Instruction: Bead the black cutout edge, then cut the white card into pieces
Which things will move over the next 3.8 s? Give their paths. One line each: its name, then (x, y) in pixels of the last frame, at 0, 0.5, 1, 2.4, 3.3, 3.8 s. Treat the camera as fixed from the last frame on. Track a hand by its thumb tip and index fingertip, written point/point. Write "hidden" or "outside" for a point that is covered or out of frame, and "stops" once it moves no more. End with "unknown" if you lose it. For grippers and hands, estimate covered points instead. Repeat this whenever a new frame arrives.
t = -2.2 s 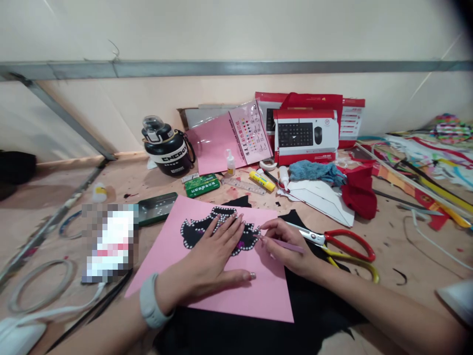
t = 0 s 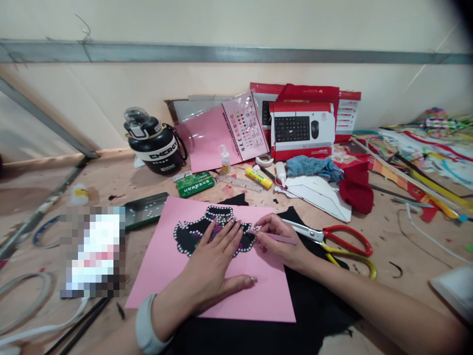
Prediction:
pink card with beaded black cutout: (215, 256) (215, 256) (215, 256) (215, 266) (239, 197) (229, 176)
purple bead picker pen: (275, 237) (287, 227) (287, 227) (291, 274) (333, 175) (362, 165)
left hand: (251, 282)/(247, 231) (257, 282)/(251, 230) (259, 284)/(253, 230) (133, 256)/(130, 231) (132, 205)/(144, 180) (112, 184)/(123, 157)
right hand: (256, 234)/(257, 228) (270, 217)/(272, 211) (269, 219)/(269, 214) (277, 276)/(279, 266) (320, 192)/(326, 181) (324, 173)/(330, 161)

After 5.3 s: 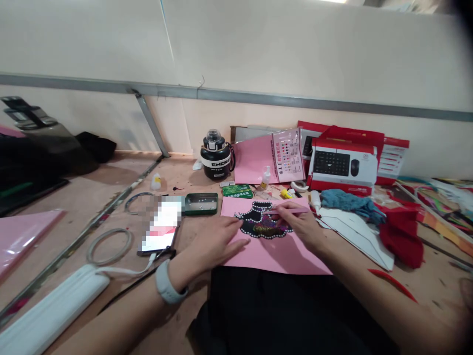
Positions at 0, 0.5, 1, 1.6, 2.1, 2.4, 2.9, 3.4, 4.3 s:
purple bead picker pen: (285, 211) (268, 216) (272, 213) (251, 193) (206, 196) (208, 196) (208, 197) (206, 199) (207, 201)
left hand: (244, 239)/(242, 224) (253, 244)/(248, 225) (253, 244)/(247, 227) (258, 253)/(249, 221) (258, 257)/(250, 217) (258, 255)/(250, 220) (257, 252)/(250, 227) (256, 250)/(247, 236) (255, 249)/(244, 242)
right hand: (280, 207)/(275, 213) (260, 211)/(260, 212) (262, 208)/(262, 211) (239, 190)/(240, 193) (198, 197)/(198, 200) (199, 199)/(200, 202) (200, 200)/(201, 203) stops

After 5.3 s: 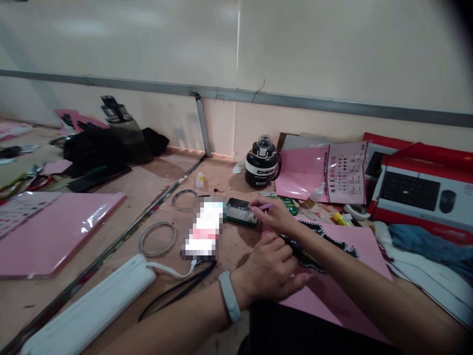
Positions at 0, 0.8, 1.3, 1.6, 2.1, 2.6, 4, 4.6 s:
purple bead picker pen: (259, 207) (276, 205) (303, 209) (336, 234) (368, 248) (365, 251) (361, 250) (354, 250)
dark green bead tin: (242, 212) (244, 214) (256, 207) (275, 218) (291, 227) (291, 228) (288, 229) (288, 230)
left hand: (312, 277)/(293, 268) (235, 221)/(236, 226) (251, 220)/(250, 227) (268, 233)/(266, 243) (293, 255)/(297, 252) (295, 258)/(299, 253) (289, 256)/(294, 256) (289, 257)/(293, 256)
right hand: (254, 207)/(250, 207) (266, 203)/(263, 204) (291, 204)/(285, 211) (322, 227)/(314, 228) (346, 242)/(339, 246) (346, 247)/(335, 240) (340, 243)/(328, 230) (335, 244)/(323, 230)

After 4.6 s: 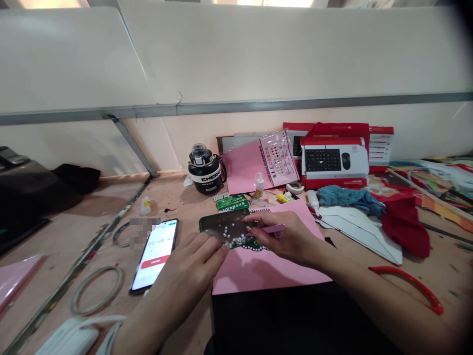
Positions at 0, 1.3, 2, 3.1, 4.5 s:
purple bead picker pen: (266, 230) (269, 209) (229, 192) (226, 192) (222, 221)
dark green bead tin: (227, 231) (220, 223) (205, 219) (204, 218) (199, 225)
left hand: (221, 257)/(228, 254) (216, 243)/(219, 245) (203, 213)/(208, 207) (207, 206)/(212, 202) (197, 198)/(196, 202)
right hand: (253, 231)/(243, 223) (254, 206)/(249, 200) (216, 190)/(216, 186) (215, 189)/(212, 184) (213, 221)/(211, 224)

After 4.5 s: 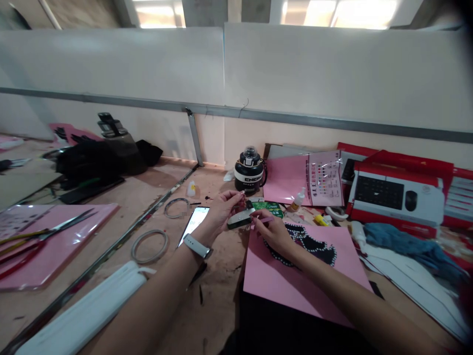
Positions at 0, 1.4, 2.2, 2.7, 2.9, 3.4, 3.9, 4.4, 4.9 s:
purple bead picker pen: (262, 221) (269, 194) (273, 197) (316, 222) (340, 237) (335, 250) (332, 255) (331, 256) (321, 247)
left hand: (246, 193)/(243, 196) (244, 201)/(248, 201) (246, 202)/(249, 201) (267, 213)/(274, 211) (273, 216)/(281, 216) (276, 219)/(283, 218) (285, 226)/(290, 227) (286, 228)/(292, 229) (277, 223)/(276, 217)
right hand: (254, 218)/(250, 220) (262, 187)/(261, 186) (262, 190)/(261, 189) (301, 217)/(294, 213) (322, 228)/(316, 225) (316, 245)/(310, 235) (313, 247)/(307, 235) (312, 249)/(307, 239) (305, 243)/(299, 236)

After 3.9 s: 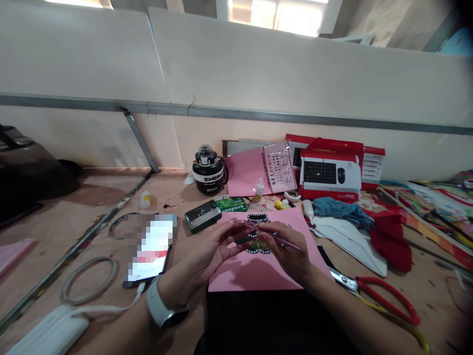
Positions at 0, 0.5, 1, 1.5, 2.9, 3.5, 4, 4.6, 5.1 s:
purple bead picker pen: (276, 238) (276, 239) (272, 232) (263, 239) (260, 234) (275, 223) (276, 224) (291, 213) (324, 211)
left hand: (239, 221)/(243, 221) (240, 223)/(244, 223) (234, 220)/(234, 214) (235, 226)/(237, 221) (230, 234)/(240, 235) (246, 245)/(246, 227) (252, 262)/(249, 229) (254, 264)/(254, 229) (252, 256)/(252, 222)
right hand: (262, 235)/(255, 226) (262, 237)/(255, 229) (259, 233)/(254, 227) (251, 238)/(247, 238) (251, 233)/(247, 233) (265, 218)/(263, 222) (264, 219)/(262, 223) (282, 205)/(278, 208) (322, 201)/(311, 203)

